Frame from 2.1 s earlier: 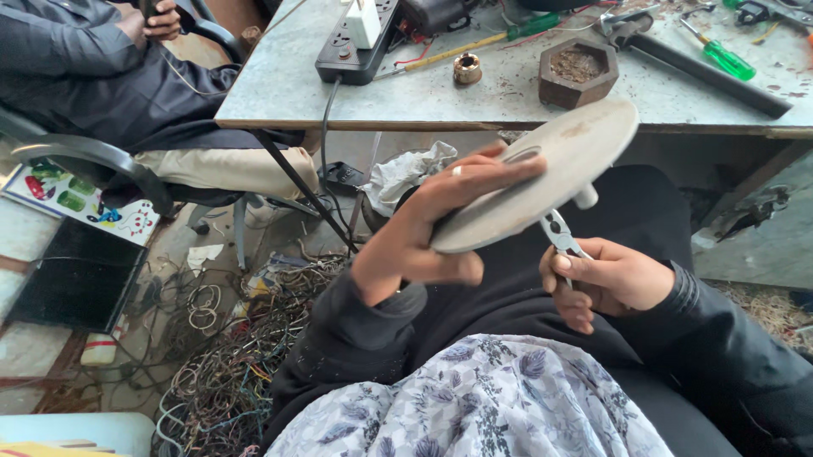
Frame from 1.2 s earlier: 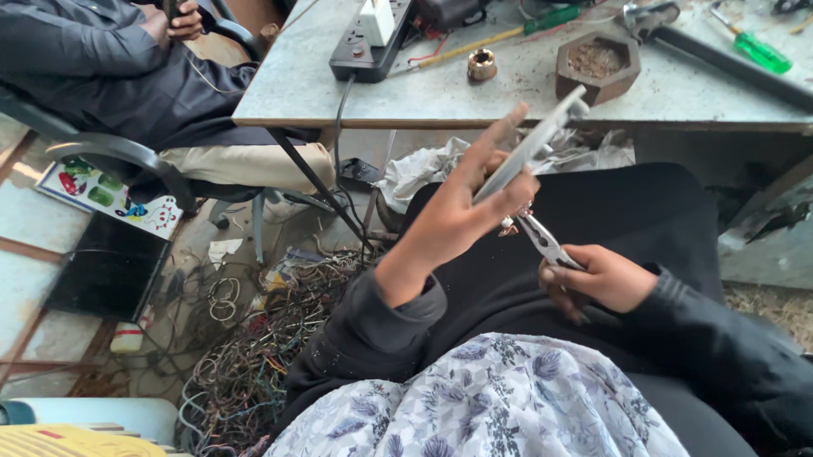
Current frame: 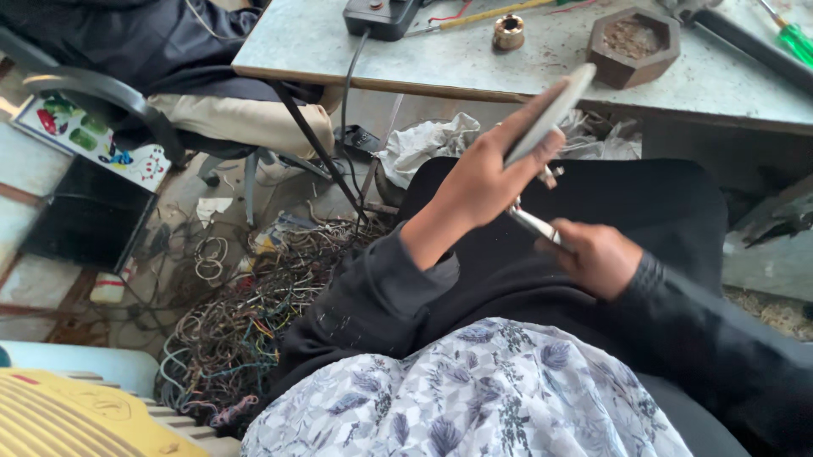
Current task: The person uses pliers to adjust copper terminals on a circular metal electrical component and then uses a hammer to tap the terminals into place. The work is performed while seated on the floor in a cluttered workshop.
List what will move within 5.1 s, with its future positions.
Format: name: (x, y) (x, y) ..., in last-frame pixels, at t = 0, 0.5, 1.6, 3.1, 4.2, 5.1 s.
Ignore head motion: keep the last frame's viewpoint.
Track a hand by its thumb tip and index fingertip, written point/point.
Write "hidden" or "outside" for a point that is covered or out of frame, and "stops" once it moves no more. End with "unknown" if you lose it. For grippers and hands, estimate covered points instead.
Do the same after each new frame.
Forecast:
round metal heating plate with copper terminals: (549, 118) (482, 43) (581, 109) (600, 151) (609, 167) (607, 161)
long-nose pliers with pale handles: (544, 230) (581, 159) (640, 225) (648, 271) (630, 293) (630, 299)
left hand: (564, 138)/(562, 79) (494, 99)/(467, 22) (603, 185)/(599, 75) (601, 244)/(629, 117) (581, 252)/(627, 153) (576, 243)/(621, 143)
right hand: (542, 252)/(550, 243) (614, 178)/(588, 150) (623, 255)/(605, 257) (654, 298)/(592, 295) (628, 328)/(561, 310) (636, 332)/(558, 295)

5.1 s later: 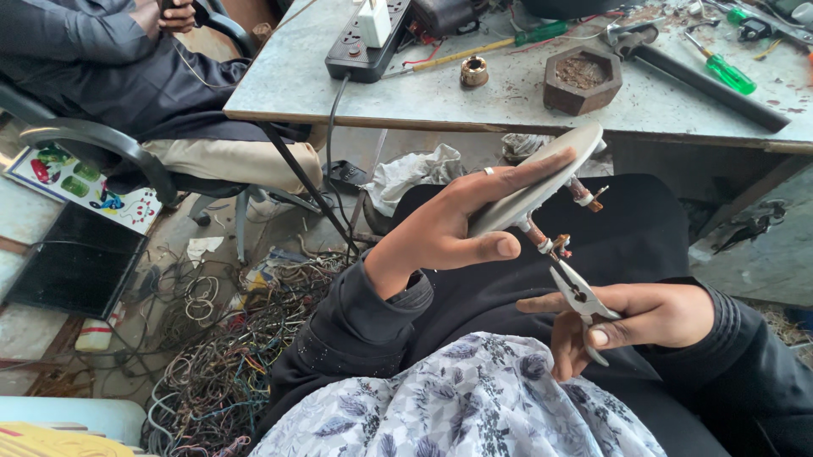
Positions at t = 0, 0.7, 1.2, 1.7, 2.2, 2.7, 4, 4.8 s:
round metal heating plate with copper terminals: (539, 182) (539, 187) (530, 184) (505, 170) (509, 166) (528, 160) (574, 198) (488, 162)
long-nose pliers with pale handles: (584, 305) (579, 298) (561, 283) (549, 239) (568, 218) (594, 211) hidden (632, 212)
left hand: (518, 253)/(552, 165) (523, 268)/(558, 177) (516, 247)/(547, 171) (529, 197)/(531, 135) (512, 224)/(512, 128) (518, 185)/(543, 137) (580, 289)/(586, 155) (400, 113)/(474, 120)
right hand: (590, 334)/(524, 306) (583, 328)/(522, 316) (544, 317)/(534, 325) (547, 254)/(552, 252) (563, 252)/(559, 264) (583, 233)/(575, 248) (575, 236)/(564, 232) (598, 231)/(569, 241)

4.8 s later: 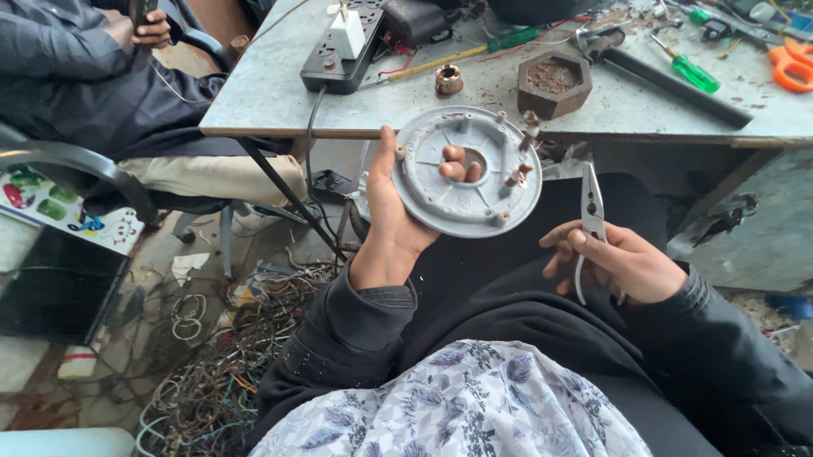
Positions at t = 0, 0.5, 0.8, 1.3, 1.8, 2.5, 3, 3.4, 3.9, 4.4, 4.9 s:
round metal heating plate with copper terminals: (466, 171) (468, 176) (455, 168) (444, 162) (441, 126) (525, 49) (508, 51) (513, 49) (511, 61) (508, 61) (503, 64)
long-nose pliers with pale handles: (593, 222) (588, 227) (589, 224) (576, 237) (678, 140) (708, 55) (751, 96) stops
claw hammer with black handle: (658, 77) (658, 77) (658, 77) (658, 77) (658, 77) (658, 77) (655, 76) (662, 45) (696, 4) (571, 107) (596, 48)
left hand: (378, 126)/(451, 131) (370, 133)/(452, 138) (353, 142)/(436, 135) (339, 127)/(422, 122) (424, 137)/(445, 111) (552, 33)/(543, 18) (531, 10)/(530, 38) (535, 9)/(533, 36) (531, 19)/(538, 35) (529, 21)/(534, 40) (525, 26)/(529, 37)
right hand: (578, 235)/(551, 245) (576, 233)/(540, 246) (580, 232)/(545, 251) (567, 244)/(542, 267) (669, 152)/(675, 158) (712, 67)/(719, 62) (670, 87)/(668, 67) (674, 50)/(683, 44) (674, 46)/outside (586, 123)/(571, 76) (606, 75)/(596, 23)

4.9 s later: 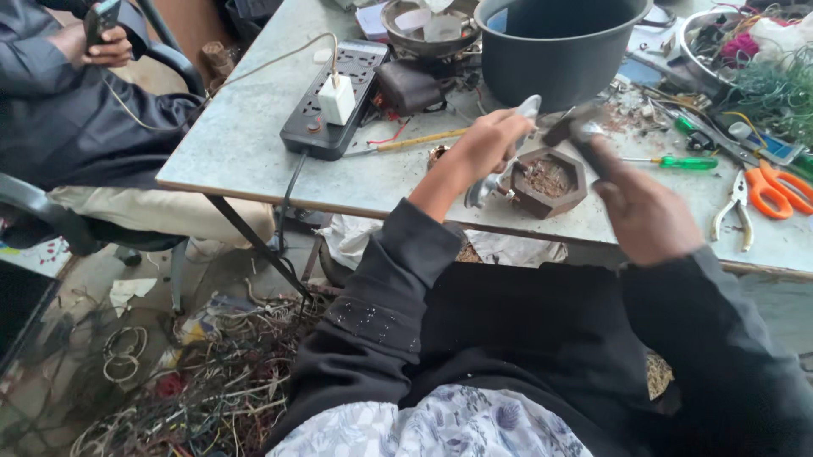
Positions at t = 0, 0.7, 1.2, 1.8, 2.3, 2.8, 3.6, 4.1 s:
round metal heating plate with copper terminals: (503, 152) (489, 164) (513, 168) (515, 174) (500, 160) (485, 161) stops
claw hammer with black handle: (594, 155) (572, 196) (585, 206) stops
left hand: (528, 123)/(530, 128) (513, 140)/(519, 118) (516, 191)/(521, 140) (525, 201)/(518, 155) (507, 177)/(502, 142) (500, 122)/(496, 152) (501, 180)/(467, 157) (471, 188)/(459, 166)
right hand: (603, 192)/(598, 144) (576, 217)/(577, 175) (592, 240)/(603, 196) (592, 234)/(602, 196) stops

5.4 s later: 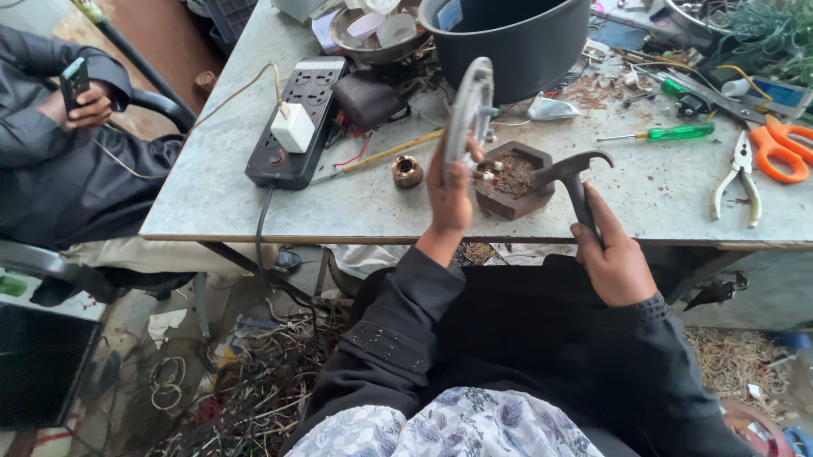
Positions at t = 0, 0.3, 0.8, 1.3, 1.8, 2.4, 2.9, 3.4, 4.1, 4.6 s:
round metal heating plate with copper terminals: (467, 119) (461, 135) (453, 131) (451, 140) (454, 142) (465, 138) (469, 134) (472, 137) (467, 140) (441, 162)
claw hammer with black handle: (578, 194) (579, 195) (578, 192) (575, 198) (577, 200) (575, 202) (573, 178) (568, 168) (560, 197) (558, 201)
left hand: (460, 164)/(462, 122) (478, 181)/(451, 118) (458, 153)/(441, 110) (452, 122)/(450, 117) (454, 114)/(448, 85) (463, 120)/(464, 88) (472, 110)/(474, 86) (479, 114)/(477, 89) (467, 128)/(467, 97) (420, 161)/(442, 152)
right hand: (577, 231)/(589, 188) (576, 229)/(589, 187) (575, 230)/(589, 187) (571, 234)/(586, 191) (572, 233)/(585, 190) (572, 236)/(585, 193) (579, 226)/(586, 177) (563, 213)/(551, 161) (561, 235)/(563, 187) (561, 236)/(566, 189)

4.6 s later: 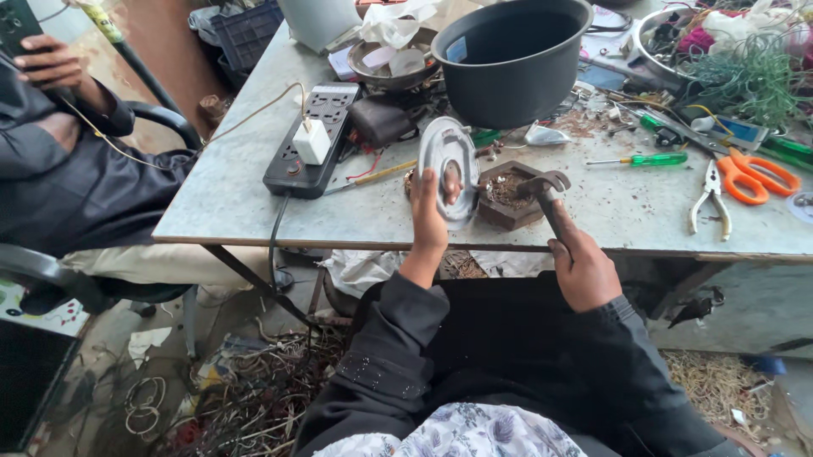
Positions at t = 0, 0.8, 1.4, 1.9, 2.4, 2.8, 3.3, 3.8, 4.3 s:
round metal heating plate with copper terminals: (447, 173) (447, 172) (447, 174) (447, 166) (463, 168) (469, 166) (473, 169) (464, 163) (462, 163)
left hand: (429, 171)/(447, 164) (426, 185)/(447, 183) (423, 171)/(423, 144) (426, 156)/(435, 145) (454, 145)/(454, 143) (463, 161)/(475, 135) (466, 146)/(476, 135) (462, 124)/(472, 147) (488, 208)/(460, 135)

